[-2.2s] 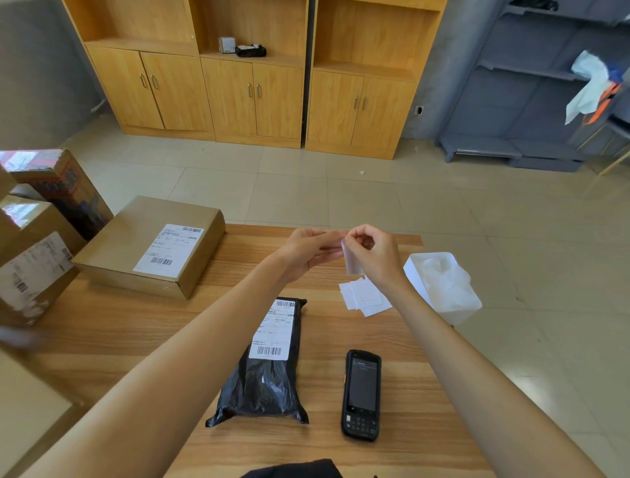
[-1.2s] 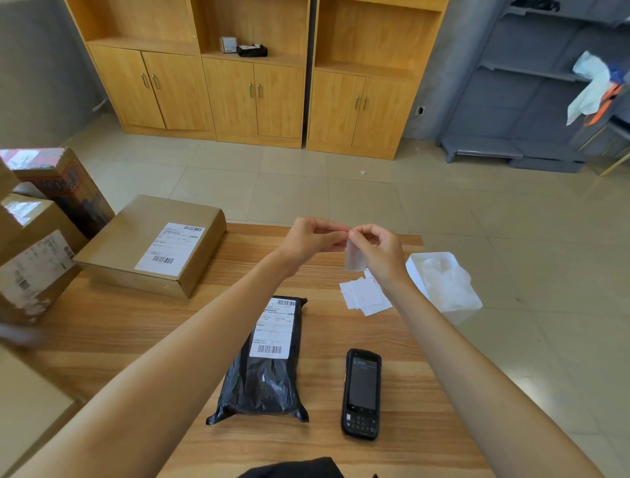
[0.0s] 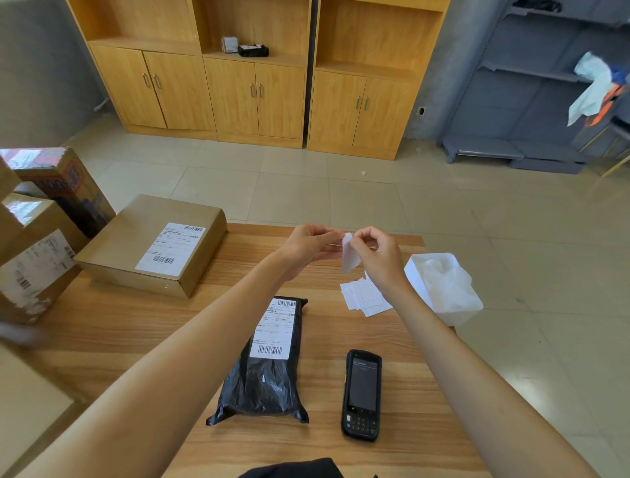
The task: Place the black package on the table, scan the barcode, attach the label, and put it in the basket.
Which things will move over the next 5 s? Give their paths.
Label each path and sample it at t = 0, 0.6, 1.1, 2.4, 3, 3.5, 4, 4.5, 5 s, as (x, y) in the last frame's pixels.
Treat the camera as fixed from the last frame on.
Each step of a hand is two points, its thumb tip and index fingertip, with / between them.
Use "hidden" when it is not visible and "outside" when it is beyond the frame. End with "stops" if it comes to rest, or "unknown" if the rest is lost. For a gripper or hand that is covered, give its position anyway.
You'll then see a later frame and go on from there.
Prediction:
white sticker label: (348, 252) (335, 231) (332, 235) (377, 261) (356, 260) (326, 259) (313, 252) (307, 268) (277, 333)
translucent label backing paper: hidden (350, 234) (373, 244) (457, 279) hidden hidden hidden hidden hidden
left hand: (342, 234)/(349, 240) (314, 224)/(318, 230) (309, 229)/(316, 235) (367, 250)/(368, 245) (346, 235)/(350, 237) (310, 239)/(312, 247) (294, 268)/(291, 256) (286, 271)/(285, 266) (257, 341)/(259, 322)
right hand: (352, 238)/(351, 245) (365, 239)/(364, 243) (398, 249)/(398, 254) (446, 284)/(467, 275) (361, 267)/(367, 262) (334, 264)/(331, 260) (320, 264)/(319, 257) (318, 264)/(318, 268) (295, 325)/(294, 326)

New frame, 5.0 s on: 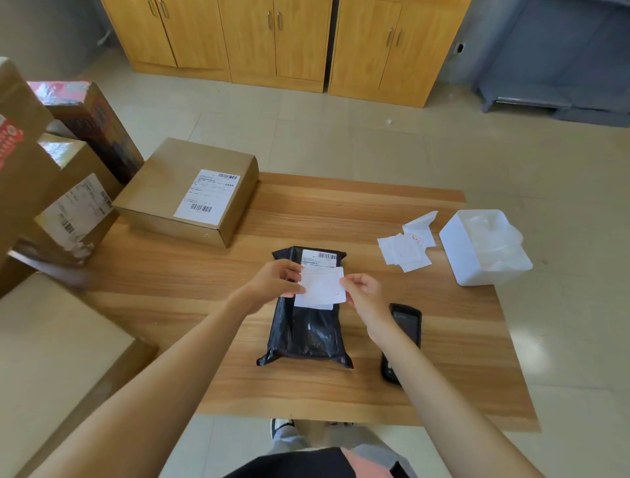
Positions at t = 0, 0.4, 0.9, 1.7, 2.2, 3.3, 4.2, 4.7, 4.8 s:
white sticker label: (322, 286) (312, 313) (311, 327) (313, 329) hidden (312, 329) (289, 269) (204, 343) (166, 377)
black plastic package: (308, 309) (308, 309) (308, 309) (308, 309) (308, 309) (308, 305) (272, 236) (163, 306) (117, 339)
left hand: (303, 292)/(303, 274) (292, 313)/(288, 293) (293, 324)/(287, 304) (295, 320)/(282, 306) (307, 339)/(312, 310) (281, 294)/(268, 292) (238, 236)/(239, 241) (103, 344)/(130, 332) (41, 392)/(79, 371)
right hand: (341, 279)/(340, 280) (331, 305)/(332, 305) (330, 320)/(330, 318) (331, 323)/(332, 324) (316, 333)/(321, 306) (339, 299)/(341, 302) (304, 221)/(299, 212) (192, 273)/(181, 261) (143, 302)/(132, 287)

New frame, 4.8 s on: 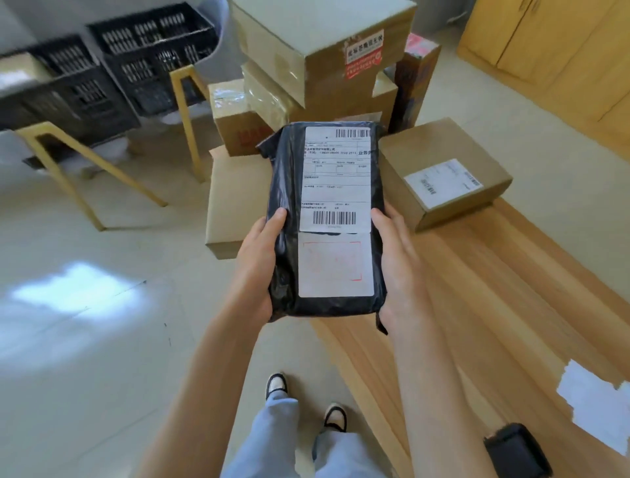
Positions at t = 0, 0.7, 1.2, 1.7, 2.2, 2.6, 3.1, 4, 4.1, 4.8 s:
white sticker label: (336, 265) (36, 196) (5, 141) outside outside outside (47, 49) (104, 114) (105, 116) (93, 103)
black plastic package: (326, 219) outside outside outside outside outside (39, 39) (100, 108) (101, 109) (79, 90)
left hand: (287, 209)/(299, 217) outside/(6, 167) outside outside outside outside (23, 39)/(29, 54) (84, 109)/(88, 115) (86, 111)/(90, 117) (74, 84)/(73, 86)
right hand: (370, 208)/(370, 194) (44, 136)/(45, 128) (13, 97)/(17, 93) outside outside outside/(2, 8) (49, 30)/(60, 34) (108, 102)/(110, 102) (110, 102)/(111, 103) (83, 80)/(88, 78)

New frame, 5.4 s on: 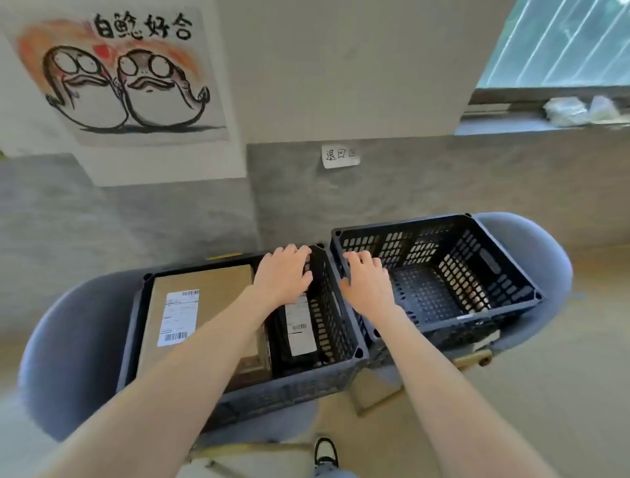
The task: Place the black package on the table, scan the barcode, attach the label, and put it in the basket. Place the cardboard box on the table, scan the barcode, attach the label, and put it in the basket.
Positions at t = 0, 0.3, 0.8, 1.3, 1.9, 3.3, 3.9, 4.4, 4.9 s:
left hand: (311, 266)/(308, 246) (371, 326)/(374, 293) outside unknown
right hand: (343, 274)/(347, 250) (413, 341)/(430, 308) unknown

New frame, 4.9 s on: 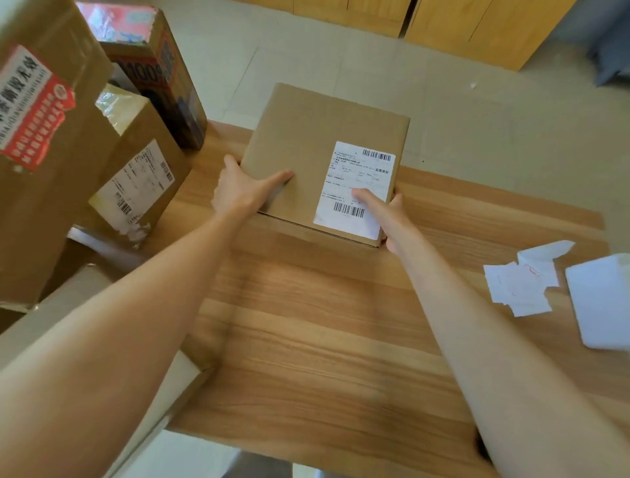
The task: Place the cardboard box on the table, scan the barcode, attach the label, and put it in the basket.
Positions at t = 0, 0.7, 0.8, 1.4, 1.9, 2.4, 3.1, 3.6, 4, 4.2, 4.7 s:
flat cardboard box with shipping label: (323, 163) (417, 296) (414, 299) (406, 301) stops
black handheld barcode scanner: (482, 445) (482, 445) (482, 445) (482, 445) (521, 429) (520, 424) (495, 470) (489, 472) (489, 466) (514, 452) (534, 439)
left hand: (292, 169)/(244, 165) (395, 316)/(332, 304) (392, 317)/(330, 306) (384, 314)/(317, 297) (393, 373)/(319, 343) (378, 368)/(307, 333) (382, 373)/(322, 336) (381, 372)/(319, 330) stops
right hand: (352, 194)/(383, 189) (460, 329)/(470, 314) (456, 329)/(466, 315) (484, 327)/(500, 314) (516, 431)/(540, 420) (490, 432)/(501, 422) outside/(471, 454) outside/(466, 460) outside/(468, 453) outside/(494, 439) (505, 454)/(522, 430)

